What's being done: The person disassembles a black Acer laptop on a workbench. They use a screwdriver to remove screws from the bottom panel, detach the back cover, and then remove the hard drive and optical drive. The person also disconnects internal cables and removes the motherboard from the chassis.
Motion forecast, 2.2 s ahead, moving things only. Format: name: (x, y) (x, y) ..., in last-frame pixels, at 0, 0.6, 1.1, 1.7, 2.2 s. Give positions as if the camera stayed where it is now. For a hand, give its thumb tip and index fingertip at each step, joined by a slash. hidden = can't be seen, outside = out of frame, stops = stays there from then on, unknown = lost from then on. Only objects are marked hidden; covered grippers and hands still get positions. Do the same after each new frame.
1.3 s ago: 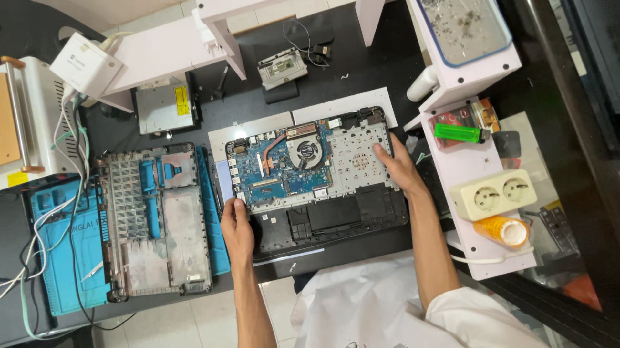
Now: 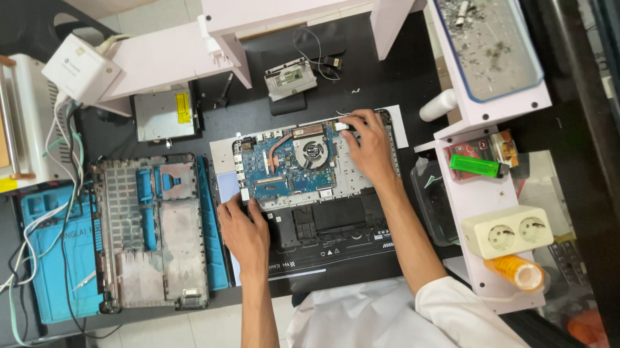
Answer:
small white wireless card: (341, 126) (344, 126) (340, 127) (321, 169) (320, 192)
left hand: (251, 201)/(238, 196) (252, 195)/(240, 190) (253, 194)/(240, 190) (306, 196)/(292, 177) (313, 200)/(309, 189)
right hand: (343, 133)/(342, 119) (352, 124)/(350, 117) (348, 128)/(353, 122) (327, 172)/(328, 167) (321, 195)/(323, 193)

